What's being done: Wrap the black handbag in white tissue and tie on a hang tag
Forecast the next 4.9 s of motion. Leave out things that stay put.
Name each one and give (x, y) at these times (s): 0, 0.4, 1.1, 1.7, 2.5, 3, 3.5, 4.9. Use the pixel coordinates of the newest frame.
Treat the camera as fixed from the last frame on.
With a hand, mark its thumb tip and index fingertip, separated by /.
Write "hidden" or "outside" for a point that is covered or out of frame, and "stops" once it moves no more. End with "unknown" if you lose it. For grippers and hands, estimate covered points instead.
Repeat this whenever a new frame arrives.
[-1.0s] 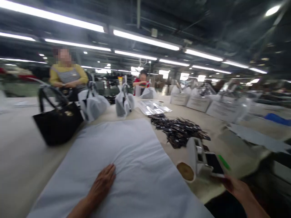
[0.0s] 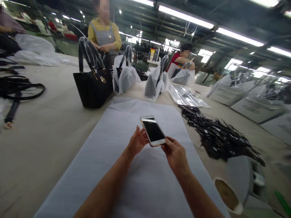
white smartphone: (153, 130) (136, 130) (139, 131) (140, 130) (145, 134) (144, 133) stops
left hand: (140, 124)/(151, 128) (129, 124)/(142, 124) (132, 124)/(145, 125) (132, 124)/(146, 125) (139, 126)/(151, 130) (138, 126)/(151, 129) (137, 126)/(150, 129) (135, 125)/(147, 126)
right hand: (167, 139)/(168, 138) (139, 139)/(143, 134) (140, 141)/(145, 134) (144, 139)/(150, 132) (141, 141)/(142, 136) (144, 139)/(143, 135) (141, 141)/(140, 137) (144, 140)/(144, 136)

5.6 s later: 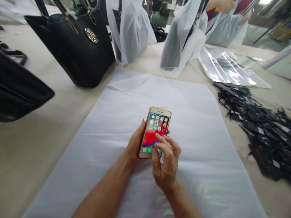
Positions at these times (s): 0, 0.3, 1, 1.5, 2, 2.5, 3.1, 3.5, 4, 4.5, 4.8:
white smartphone: (155, 133) (156, 134) (154, 133) (153, 132) (155, 133) (154, 132) (152, 131) (158, 136) (161, 140) (158, 137) (154, 132)
left hand: (145, 120)/(164, 124) (148, 121)/(168, 126) (144, 120)/(164, 123) (143, 119)/(163, 123) (144, 120)/(165, 123) (144, 120)/(164, 124) (141, 119)/(162, 123) (150, 124)/(168, 129) (155, 128)/(168, 132) (151, 125)/(167, 128) (144, 120)/(164, 122)
right hand: (156, 149)/(155, 145) (157, 149)/(155, 145) (157, 149)/(156, 145) (157, 149)/(155, 145) (155, 149)/(152, 145) (157, 150)/(154, 146) (157, 149)/(154, 146) (157, 149)/(156, 144) (159, 147)/(158, 141) (163, 150)/(162, 143) (161, 148)/(160, 142)

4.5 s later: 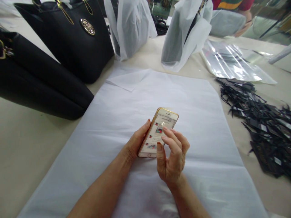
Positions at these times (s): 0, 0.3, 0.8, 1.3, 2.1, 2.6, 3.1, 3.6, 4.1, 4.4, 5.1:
white smartphone: (158, 133) (153, 129) (152, 127) stops
left hand: (150, 121)/(167, 125) (143, 116)/(164, 118) (141, 115)/(161, 117) (140, 114)/(161, 117) (140, 114)/(161, 117) (141, 114)/(161, 116) (141, 114)/(160, 117) (141, 114)/(161, 117) (139, 114)/(162, 117) (141, 114)/(160, 115) (141, 115)/(160, 115)
right hand: (162, 146)/(161, 139) (160, 144)/(159, 138) (158, 143)/(156, 139) (155, 142)/(153, 138) stops

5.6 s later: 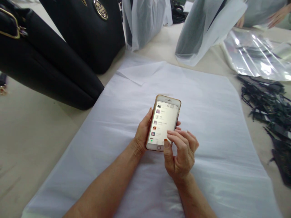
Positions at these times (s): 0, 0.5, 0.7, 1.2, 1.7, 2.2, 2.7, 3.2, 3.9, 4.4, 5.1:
left hand: (151, 110)/(176, 115) (153, 109)/(174, 111) (153, 110)/(174, 112) (151, 110)/(175, 115) (148, 108)/(172, 110) (148, 108)/(172, 111) (150, 109)/(172, 112) (149, 108)/(172, 112) (151, 109)/(175, 113) (151, 110)/(175, 114) (147, 108)/(171, 110)
right hand: (168, 142)/(167, 137) (168, 141)/(167, 137) (166, 141)/(165, 137) (167, 144)/(165, 140) (158, 152)/(156, 150) (152, 155)/(150, 153) (152, 155)/(150, 152) (155, 153)/(154, 151) (158, 147)/(158, 143) (157, 148)/(156, 144) (163, 146)/(162, 144)

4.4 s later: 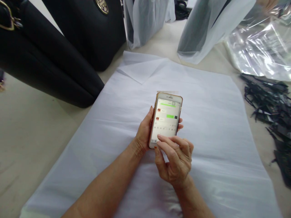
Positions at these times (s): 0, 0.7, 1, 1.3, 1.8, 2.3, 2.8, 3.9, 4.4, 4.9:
left hand: (152, 108)/(177, 113) (148, 106)/(173, 109) (146, 106)/(171, 107) (146, 106)/(169, 106) (149, 107)/(174, 109) (152, 108)/(177, 112) (152, 108)/(176, 112) (151, 108)/(176, 112) stops
right hand: (158, 148)/(158, 144) (164, 146)/(164, 144) (165, 147)/(164, 146) (163, 146)/(162, 145) (163, 146)/(162, 144) (163, 144)/(161, 140) (159, 146)/(158, 143) (165, 143)/(164, 139) (163, 145)/(161, 143) (161, 147)/(159, 145)

